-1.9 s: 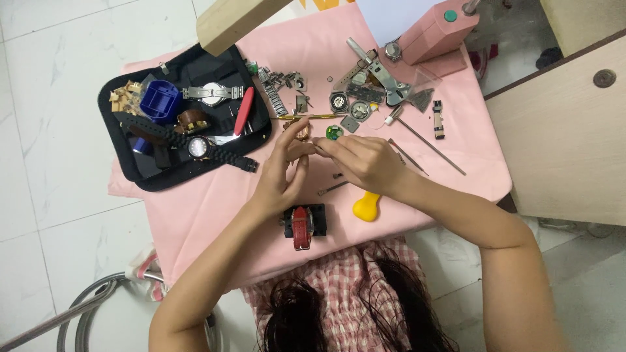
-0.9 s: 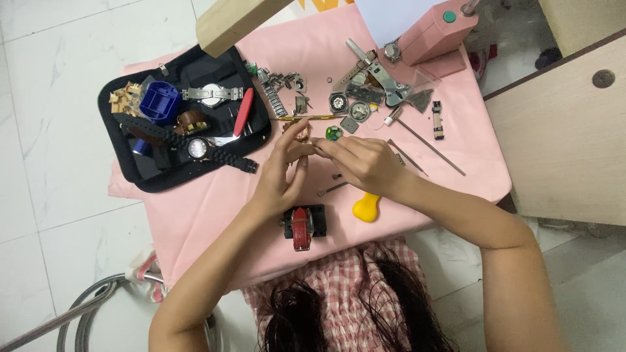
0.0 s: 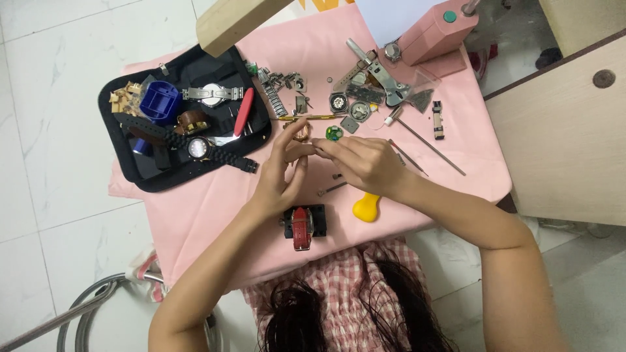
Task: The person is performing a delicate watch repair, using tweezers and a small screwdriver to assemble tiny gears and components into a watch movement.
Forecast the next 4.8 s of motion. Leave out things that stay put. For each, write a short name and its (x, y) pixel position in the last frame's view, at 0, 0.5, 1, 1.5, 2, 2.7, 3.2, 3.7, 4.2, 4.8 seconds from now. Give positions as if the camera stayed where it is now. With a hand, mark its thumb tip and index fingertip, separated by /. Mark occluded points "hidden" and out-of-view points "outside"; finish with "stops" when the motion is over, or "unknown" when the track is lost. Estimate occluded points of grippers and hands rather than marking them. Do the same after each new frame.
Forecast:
left hand: (301, 157)/(300, 116) (301, 156)/(300, 117) (301, 156)/(298, 115) (300, 157)/(302, 117) (302, 156)/(300, 113) (302, 156)/(300, 114) (302, 156)/(295, 111) (307, 157)/(297, 106) (304, 157)/(287, 107) (306, 157)/(289, 106)

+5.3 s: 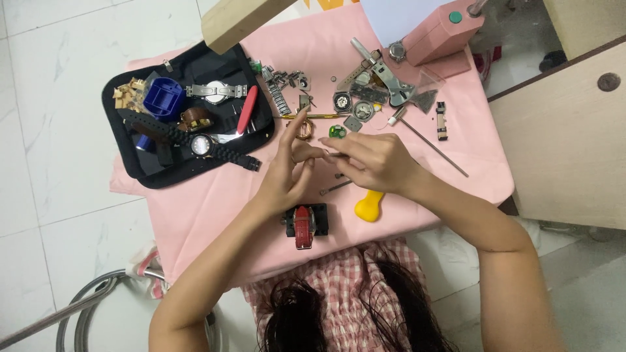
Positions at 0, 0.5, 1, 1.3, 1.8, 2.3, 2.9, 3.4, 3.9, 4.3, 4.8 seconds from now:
small metal tweezers: (335, 154) (325, 170) (324, 175) (325, 173) (330, 169) (328, 171) (323, 176) (336, 158) (328, 169) (317, 177) (315, 174)
left hand: (308, 159)/(297, 109) (310, 163)/(309, 113) (311, 170)/(310, 116) (311, 170)/(308, 115) (308, 165)/(307, 112) (310, 164)/(316, 120) (310, 166)/(312, 118) (304, 160)/(301, 108) (312, 163)/(307, 113) (313, 164)/(309, 116) (311, 163)/(302, 113)
right hand: (333, 155)/(325, 142) (331, 162)/(321, 152) (332, 161)/(327, 157) (326, 166)/(324, 153) (334, 167)/(323, 149) (333, 165)/(323, 154) (326, 165)/(321, 154) (334, 158)/(326, 140) (334, 159)/(321, 147) (325, 162)/(319, 156) (324, 158)/(315, 150)

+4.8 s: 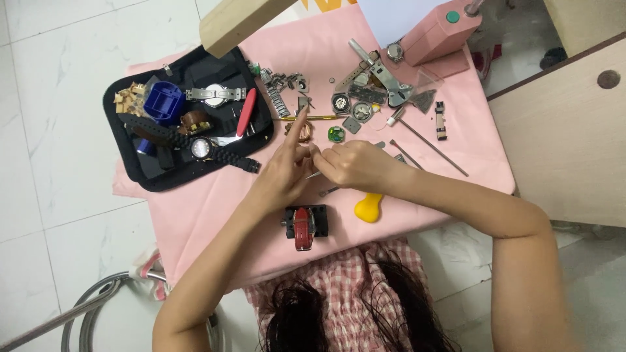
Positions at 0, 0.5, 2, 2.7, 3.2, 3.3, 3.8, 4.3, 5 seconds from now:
small metal tweezers: (315, 174) (321, 172) (331, 167) (327, 177) (329, 169) (329, 170) (328, 176) (331, 162) (349, 126)
left hand: (311, 163)/(301, 114) (309, 169)/(299, 112) (310, 169)/(303, 111) (313, 172)/(307, 116) (312, 173)/(306, 115) (313, 174)/(308, 117) (314, 176)/(314, 120) (310, 168)/(307, 114) (285, 145)/(275, 96)
right hand: (324, 158)/(315, 150) (321, 163)/(314, 147) (334, 165)/(322, 149) (327, 169)/(319, 156) (331, 167)/(324, 153) (332, 168)/(324, 154) (331, 167)/(324, 157) (332, 158)/(325, 145) (332, 131)/(328, 105)

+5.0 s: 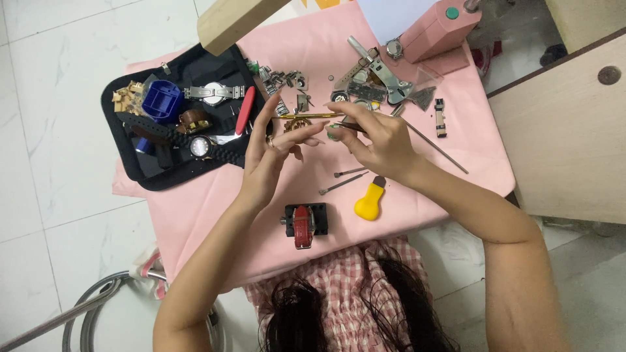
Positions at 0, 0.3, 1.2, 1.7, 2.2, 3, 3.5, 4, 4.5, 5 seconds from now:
small metal tweezers: (348, 125) (337, 129) (340, 127) (336, 126) (331, 143) (328, 148) (329, 150) (329, 149) (331, 151) (344, 131)
left hand: (284, 144)/(274, 95) (284, 144)/(275, 95) (290, 147)/(278, 95) (291, 145)/(277, 94) (299, 146)/(268, 94) (304, 147)/(274, 93) (302, 146)/(274, 93) (300, 143)/(274, 90) (299, 142)/(273, 92) (298, 155)/(309, 119)
right hand: (332, 130)/(327, 103) (335, 130)/(321, 107) (337, 129)/(329, 97) (337, 129)/(321, 107) (329, 137)/(328, 132) (322, 149)/(323, 142) (321, 152)/(326, 146) (323, 150)/(325, 142) (322, 153)/(328, 147) (337, 132)/(336, 126)

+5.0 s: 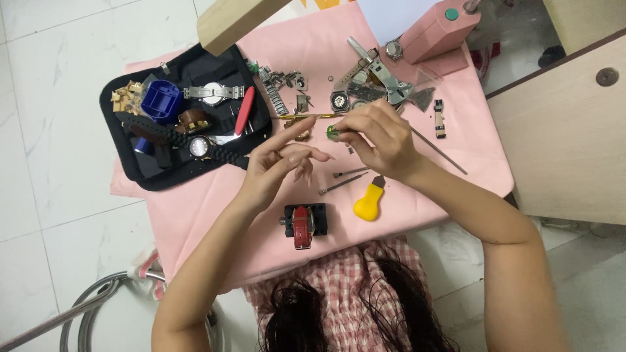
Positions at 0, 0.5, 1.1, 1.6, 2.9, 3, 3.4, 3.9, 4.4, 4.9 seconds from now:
small metal tweezers: (344, 131) (338, 130) (336, 132) (340, 131) (333, 136) stops
left hand: (299, 155)/(309, 119) (305, 168)/(316, 130) (309, 169)/(316, 129) (312, 168)/(318, 128) (315, 171)/(316, 122) (315, 171)/(316, 122) (319, 173)/(317, 122) (323, 177)/(317, 123) stops
right hand: (338, 132)/(336, 126) (336, 132)/(338, 125) (335, 133)/(334, 128) (337, 131)/(337, 124) (335, 141)/(331, 124) stops

